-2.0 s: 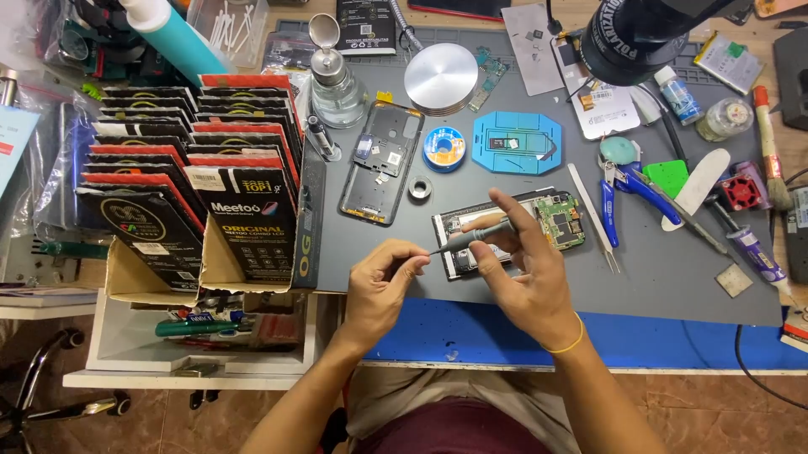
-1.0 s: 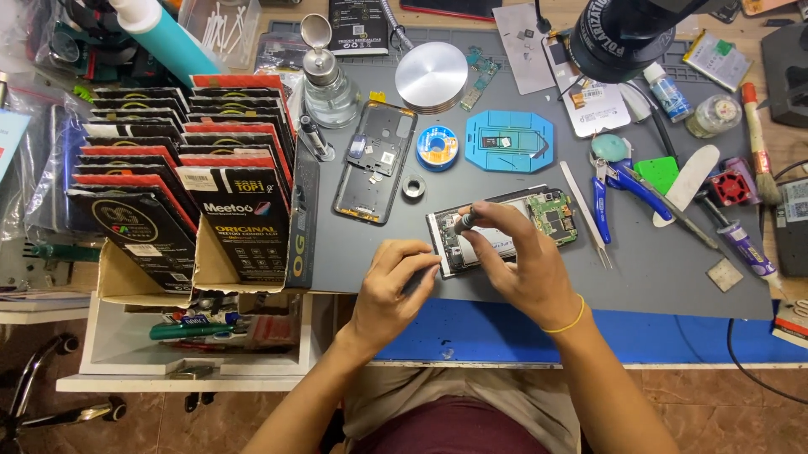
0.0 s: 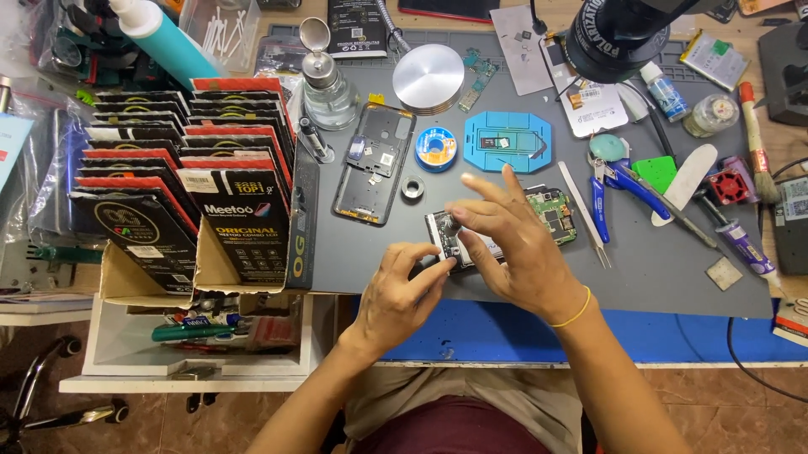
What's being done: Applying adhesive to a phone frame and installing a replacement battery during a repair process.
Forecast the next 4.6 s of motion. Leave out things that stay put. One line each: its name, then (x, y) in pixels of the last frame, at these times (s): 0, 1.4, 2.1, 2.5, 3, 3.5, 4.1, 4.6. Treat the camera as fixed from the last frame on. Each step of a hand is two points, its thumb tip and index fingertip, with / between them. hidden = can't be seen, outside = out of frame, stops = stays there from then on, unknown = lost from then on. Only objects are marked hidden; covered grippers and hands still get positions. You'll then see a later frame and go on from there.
grey precision screwdriver: (456, 222) (398, 197) (465, 217) (452, 230) (441, 240) (439, 247) (467, 232) (461, 234)
left hand: (442, 274)/(450, 263) (429, 276)/(436, 272) (412, 255)/(409, 235) (397, 247)/(403, 249) (383, 240)/(390, 240) (384, 240)/(392, 241) (408, 251)/(411, 235) (412, 257)/(422, 248)
right hand: (456, 234)/(445, 211) (393, 210)/(407, 183) (463, 232)/(501, 185) (451, 241)/(493, 204) (437, 251)/(484, 231) (433, 255)/(479, 235) (472, 246)/(483, 212) (460, 252)/(463, 226)

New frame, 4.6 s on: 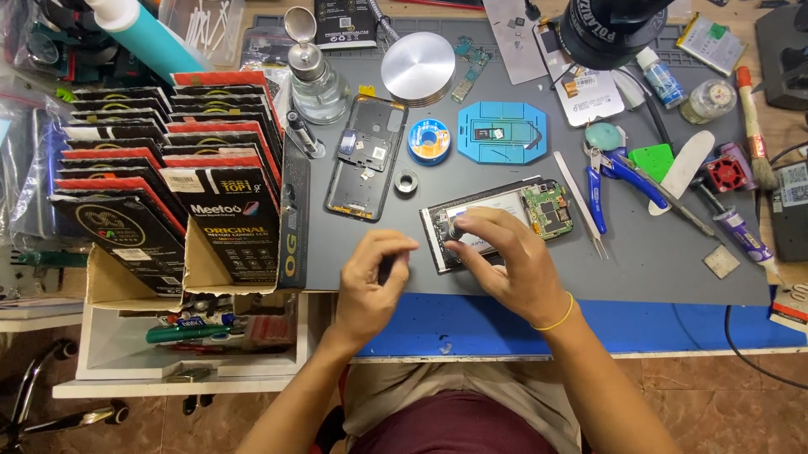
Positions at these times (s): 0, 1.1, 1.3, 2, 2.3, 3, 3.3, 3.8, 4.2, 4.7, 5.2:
grey precision screwdriver: (456, 230) (464, 227) (462, 232) (554, 197) (653, 197) (652, 217) (641, 199) (623, 208) (641, 212) stops
left hand: (407, 253)/(417, 244) (426, 269)/(450, 256) (432, 270)/(454, 261) (432, 267)/(450, 248) (488, 331)/(552, 335) (532, 310)/(549, 302) outside/(587, 452) (591, 320)/(599, 303) (481, 157)/(489, 165) (520, 161)/(522, 154) (458, 200)/(460, 203)
right hand: (455, 247)/(458, 221) (460, 244)/(459, 221) (467, 244)/(465, 226) (556, 208)/(599, 172) (649, 208)/(683, 175) (642, 215)/(648, 199) (639, 206)/(645, 192) (622, 210)/(627, 199) (634, 211)/(642, 203) (597, 231)/(602, 212) (556, 232)/(574, 204)

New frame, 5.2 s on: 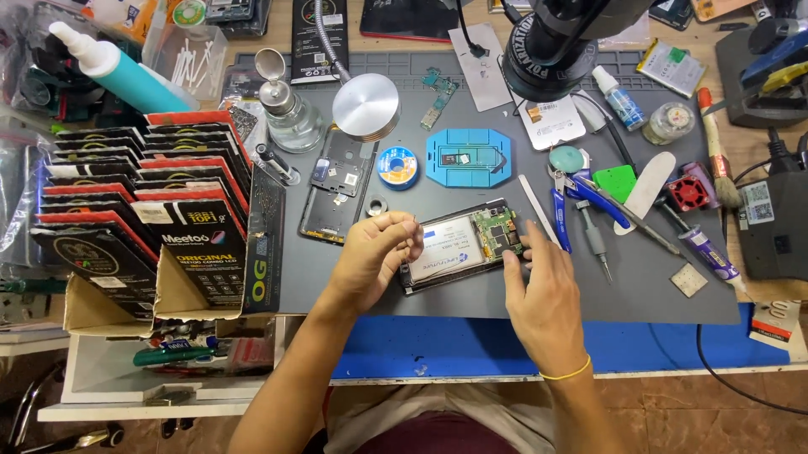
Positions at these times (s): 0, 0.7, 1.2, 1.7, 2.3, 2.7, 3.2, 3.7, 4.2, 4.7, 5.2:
opened phone with battery and green board: (457, 246) (444, 242) (434, 250) stops
slim metal craft knife: (644, 228) (644, 228) (644, 228) (644, 228) (622, 214) (627, 217) (620, 215) (519, 207) (424, 174) stops
tiny phone component: (417, 227) (428, 235) (442, 215) (419, 200) (402, 198) (401, 199) (410, 202) (404, 176) (395, 169) (401, 171) (401, 172)
left hand: (414, 225)/(418, 227) (432, 240)/(428, 236) (436, 221)/(431, 194) (410, 193)/(416, 189) (399, 200)/(401, 196) (398, 204)/(402, 198) (404, 203)/(406, 198) (407, 184)/(411, 183) (395, 169)/(398, 167) (404, 175)/(406, 170) (404, 175)/(406, 172)
right hand: (509, 254)/(527, 227) (489, 247)/(491, 227) (453, 220)/(457, 218) (434, 208)/(436, 184) (646, 225)/(648, 219) (647, 217)/(647, 219) (637, 224)/(637, 212) (512, 213)/(507, 187) (414, 175)/(405, 167) (409, 172)/(401, 167) (409, 171)/(398, 169)

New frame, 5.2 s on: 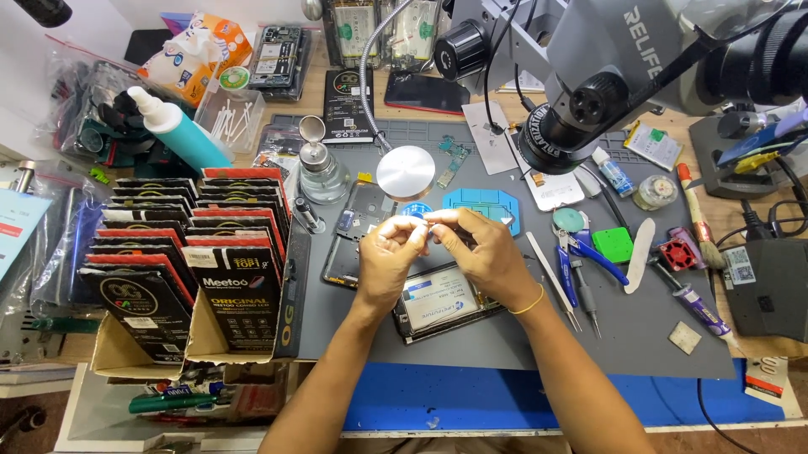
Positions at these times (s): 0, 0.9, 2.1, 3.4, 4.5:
tiny phone component: (424, 223) (425, 224) (432, 225) (440, 233) (427, 228)
left hand: (427, 226)/(428, 223) (426, 230)/(430, 231) (433, 234)/(437, 228) (439, 235)/(444, 236) (425, 233)/(423, 232)
right hand: (437, 224)/(427, 221) (433, 227)/(430, 226) (439, 227)/(434, 224) (451, 233)/(448, 232) (434, 232)/(437, 227)

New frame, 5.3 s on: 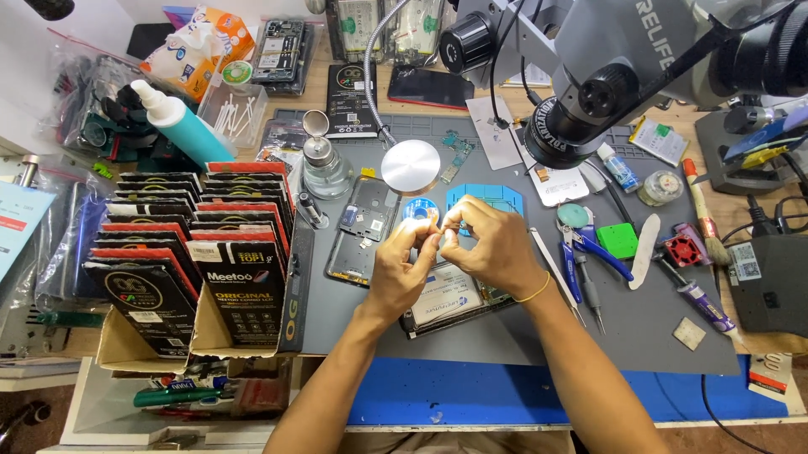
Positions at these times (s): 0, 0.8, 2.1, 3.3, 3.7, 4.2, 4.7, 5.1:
tiny phone component: (439, 230) (418, 216) (417, 218) (419, 220) (418, 219) (422, 223) stops
left hand: (436, 235)/(440, 235) (415, 219)/(418, 219) (416, 221)/(416, 218) (418, 222)/(419, 219) (417, 221)/(421, 220) (425, 225)/(421, 223) stops
right hand: (448, 232)/(451, 233) (447, 238)/(459, 247) (424, 224)/(417, 214) (427, 228)/(417, 218) (427, 227)/(419, 220) (429, 228)/(423, 219) stops

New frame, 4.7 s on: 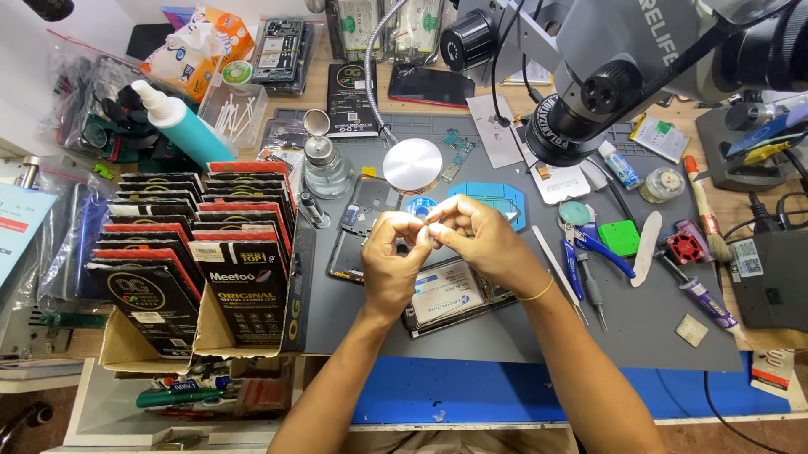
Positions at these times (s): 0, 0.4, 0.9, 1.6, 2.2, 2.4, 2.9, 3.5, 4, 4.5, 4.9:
right hand: (433, 230)/(426, 220) (436, 229)/(427, 217) (434, 231)/(424, 218) (429, 232)/(421, 222) (440, 227)/(435, 213) (441, 224)/(439, 220) (442, 233)/(443, 233) (462, 230)/(472, 241) (443, 219)/(449, 219) (438, 217)/(443, 218) (441, 220)/(442, 216)

